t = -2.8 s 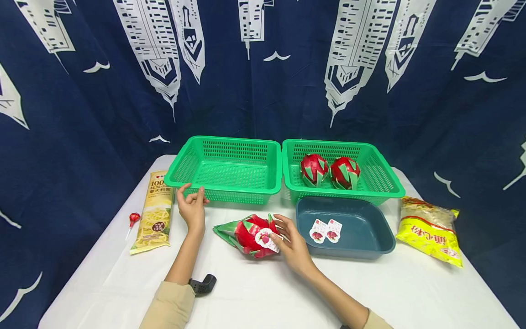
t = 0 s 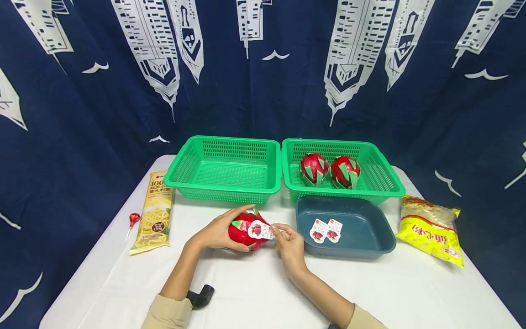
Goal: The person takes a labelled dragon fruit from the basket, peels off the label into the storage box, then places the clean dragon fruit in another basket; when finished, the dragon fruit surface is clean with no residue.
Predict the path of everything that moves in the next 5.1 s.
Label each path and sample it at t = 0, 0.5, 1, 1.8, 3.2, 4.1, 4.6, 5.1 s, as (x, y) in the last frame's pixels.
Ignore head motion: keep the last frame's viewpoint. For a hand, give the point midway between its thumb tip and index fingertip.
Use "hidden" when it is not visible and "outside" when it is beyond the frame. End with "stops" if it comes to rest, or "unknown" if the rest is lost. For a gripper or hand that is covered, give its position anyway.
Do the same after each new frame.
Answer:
red dragon fruit: (247, 231) (248, 231) (249, 230) (250, 230) (250, 232) (334, 151) (350, 168) (346, 173)
white fruit label sticker: (261, 231) (258, 233) (341, 215) (349, 232) stops
left hand: (257, 227) (257, 227) (257, 227) (257, 227) (257, 230) (339, 150) (361, 163) (356, 169)
right hand: (277, 226) (279, 233) (355, 206) (349, 221) (358, 212) (397, 184) stops

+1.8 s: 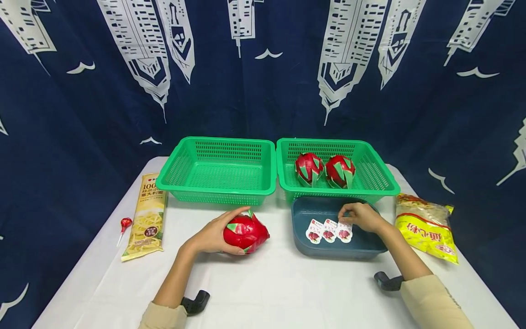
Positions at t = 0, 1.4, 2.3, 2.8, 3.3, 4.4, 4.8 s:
red dragon fruit: (245, 233) (245, 234) (329, 151) (345, 168) (341, 172) (337, 174) (337, 175)
left hand: (253, 229) (253, 232) (334, 150) (356, 163) (351, 168) (345, 169) (344, 169)
right hand: (345, 221) (354, 212) (391, 183) stops

